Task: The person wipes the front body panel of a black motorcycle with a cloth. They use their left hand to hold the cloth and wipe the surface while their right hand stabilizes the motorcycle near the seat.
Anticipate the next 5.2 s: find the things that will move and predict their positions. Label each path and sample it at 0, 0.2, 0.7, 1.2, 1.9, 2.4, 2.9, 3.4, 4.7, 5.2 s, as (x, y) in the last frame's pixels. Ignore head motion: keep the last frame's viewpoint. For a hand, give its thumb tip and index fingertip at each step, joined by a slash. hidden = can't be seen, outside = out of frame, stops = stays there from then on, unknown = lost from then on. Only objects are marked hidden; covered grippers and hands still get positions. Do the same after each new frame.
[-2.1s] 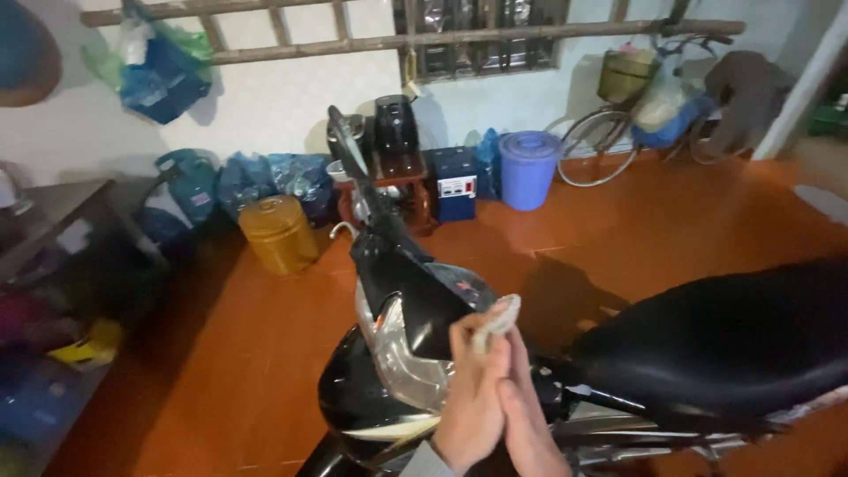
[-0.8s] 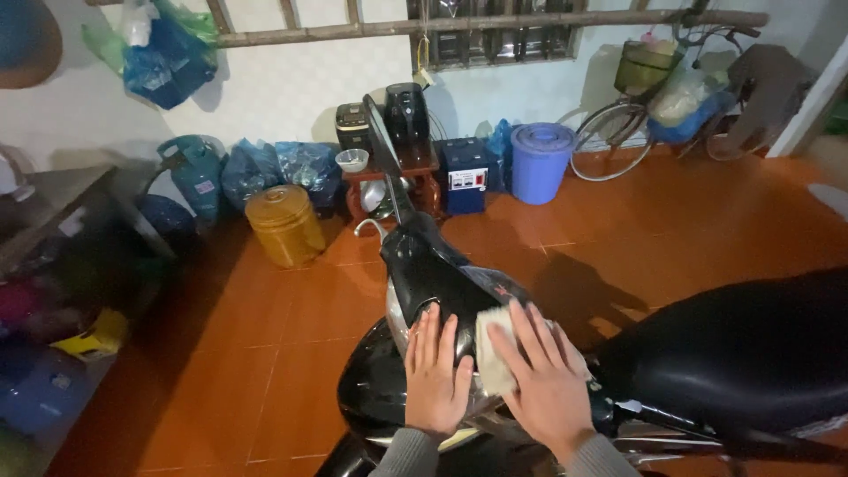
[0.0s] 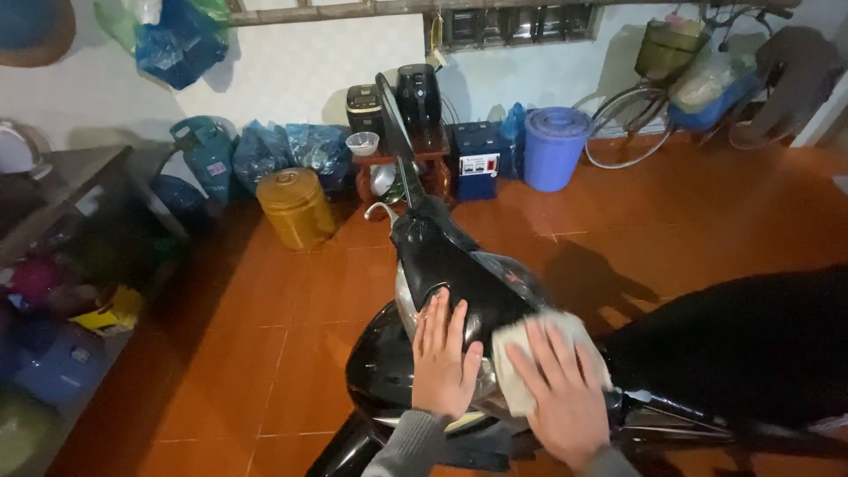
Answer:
beige cleaning cloth: (546, 360) (534, 338) (524, 324) (503, 314) (439, 296) (468, 321) (431, 331) (436, 375) (417, 238) (413, 383)
left hand: (476, 340)/(463, 302) (475, 340)/(462, 301) (477, 345)/(464, 302) (450, 361)/(450, 331) (455, 324)/(441, 268) (498, 351)/(486, 303) (440, 346)/(411, 313) (452, 369)/(425, 334) (450, 238)/(442, 223) (431, 389)/(419, 360)
right hand: (535, 385)/(506, 336) (524, 377)/(503, 318) (505, 360)/(492, 300) (474, 337)/(468, 294) (518, 324)/(522, 283) (506, 316)/(501, 272) (499, 316)/(495, 271) (497, 315)/(493, 270) (499, 315)/(503, 278) (500, 316)/(505, 281)

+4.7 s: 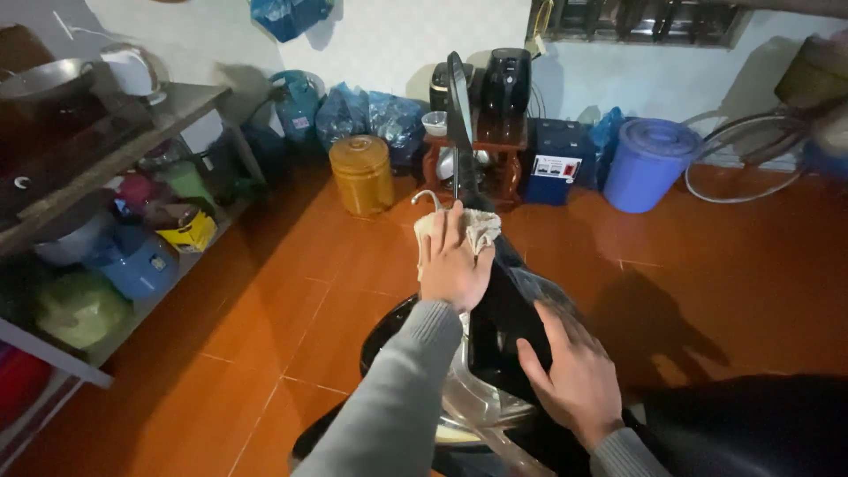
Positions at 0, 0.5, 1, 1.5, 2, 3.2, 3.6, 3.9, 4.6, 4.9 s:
beige cleaning cloth: (457, 238) (418, 383) (497, 343) (490, 324) (472, 261) (479, 296) (503, 316) (530, 360) (474, 256) (467, 296)
left hand: (491, 247)/(488, 228) (433, 395)/(431, 362) (536, 386)/(533, 328) (524, 362)/(517, 304) (496, 284)/(496, 247) (491, 325)/(497, 269) (514, 351)/(537, 293) (564, 403)/(579, 341) (489, 275)/(484, 250) (494, 319)/(494, 277)
right hand: (523, 344)/(540, 304) (523, 346)/(540, 308) (574, 337)/(556, 306) (568, 342)/(561, 302) (550, 341)/(548, 306) (571, 355)/(588, 310) (527, 438)/(573, 351) (532, 437)/(573, 357) (548, 416)/(575, 354) (551, 409)/(574, 357)

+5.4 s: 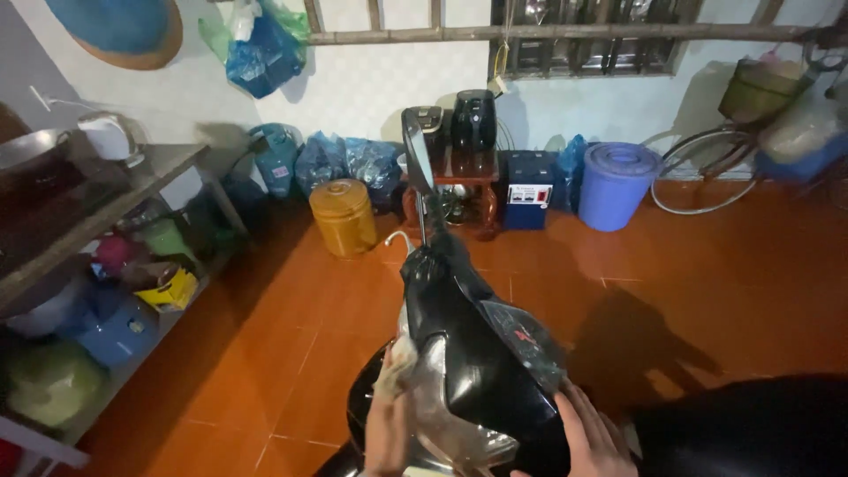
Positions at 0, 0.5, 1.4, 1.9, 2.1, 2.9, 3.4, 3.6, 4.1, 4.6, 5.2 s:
beige cleaning cloth: (395, 371) (502, 420) (554, 467) (491, 458) (377, 382) (495, 387) (469, 328) (498, 388) (503, 398) (506, 420) (488, 366)
left hand: (400, 386)/(404, 367) (534, 458)/(546, 409) outside (486, 424)/(480, 396) (384, 374)/(391, 396) (515, 414)/(534, 358) (500, 354)/(477, 308) (535, 421)/(528, 366) (551, 422)/(544, 372) (555, 457)/(549, 394) (515, 398)/(503, 336)
right hand: (506, 460)/(556, 386) (544, 437)/(560, 382) (669, 416)/(652, 384) (605, 395)/(590, 363) (579, 385)/(579, 366) (570, 400)/(562, 375) (568, 398)/(556, 391) (572, 400)/(562, 376) (558, 412)/(559, 378) (583, 403)/(562, 382) (567, 408)/(557, 377)

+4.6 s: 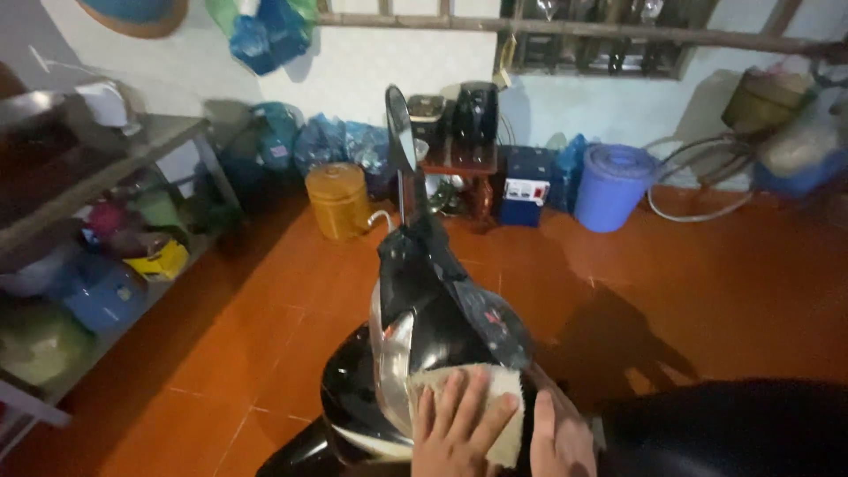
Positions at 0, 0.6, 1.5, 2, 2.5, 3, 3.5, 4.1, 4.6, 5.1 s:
beige cleaning cloth: (466, 408) (455, 355) (451, 353) (470, 386) (468, 380) (419, 336) (387, 329) (453, 357) (480, 388) (329, 327)
left hand: (512, 449)/(511, 386) (478, 388)/(472, 327) (482, 361)/(472, 313) (511, 402)/(505, 341) (512, 404)/(509, 344) (443, 358)/(443, 310) (413, 356)/(393, 321) (489, 381)/(481, 326) (521, 435)/(528, 377) (336, 323)/(345, 316)
right hand: (548, 399)/(532, 378) (532, 403)/(526, 372) (523, 407)/(535, 372) (529, 405)/(529, 379) (527, 400)/(526, 377) (528, 398)/(523, 377) (521, 403)/(524, 378) (527, 405)/(527, 378) (531, 404)/(531, 373) (524, 399)/(528, 375)

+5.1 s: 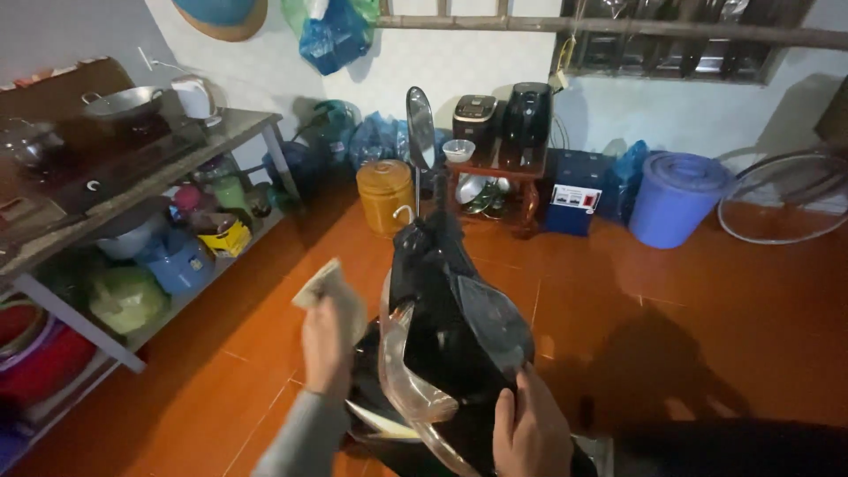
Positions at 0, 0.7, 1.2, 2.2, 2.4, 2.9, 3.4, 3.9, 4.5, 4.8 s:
beige cleaning cloth: (331, 297) (443, 362) (454, 385) (398, 266) (365, 307) (412, 265) (408, 263) (377, 293) (372, 345) (386, 332)
left hand: (335, 293)/(348, 289) (484, 392)/(473, 337) (465, 432)/(494, 375) (404, 285)/(395, 251) (380, 310)/(376, 290) (441, 280)/(438, 250) (427, 282)/(425, 252) (382, 308)/(378, 290) (380, 368)/(377, 354) (402, 351)/(405, 316)
right hand: (507, 386)/(516, 366) (505, 394)/(513, 365) (511, 395)/(514, 367) (485, 393)/(511, 363) (484, 396)/(509, 365) (481, 393)/(510, 365) (484, 395)/(514, 366) stops

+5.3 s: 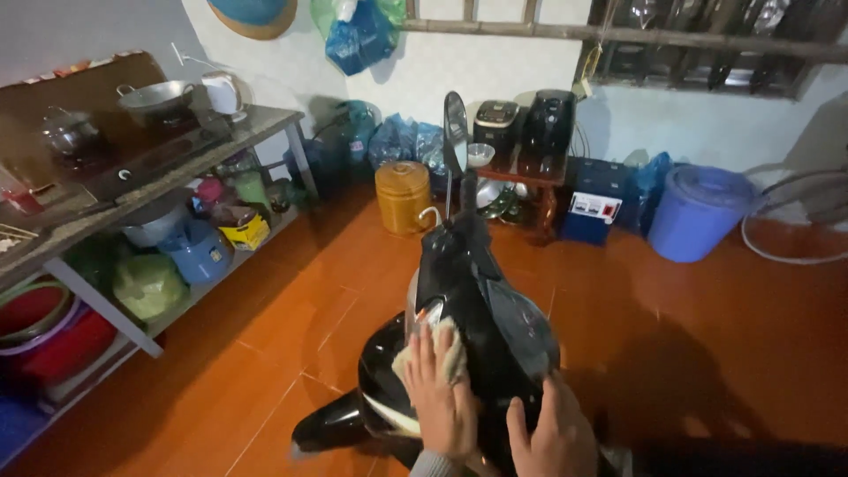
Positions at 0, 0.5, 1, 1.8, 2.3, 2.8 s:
beige cleaning cloth: (432, 355) (375, 390) (470, 299) (452, 370) outside outside
left hand: (459, 382)/(446, 338) (401, 421)/(391, 407) (496, 326)/(492, 292) (456, 413)/(459, 374) outside outside
right hand: (516, 402)/(543, 376) (515, 399)/(539, 374) (544, 399)/(545, 373) (527, 431)/(528, 388) outside outside

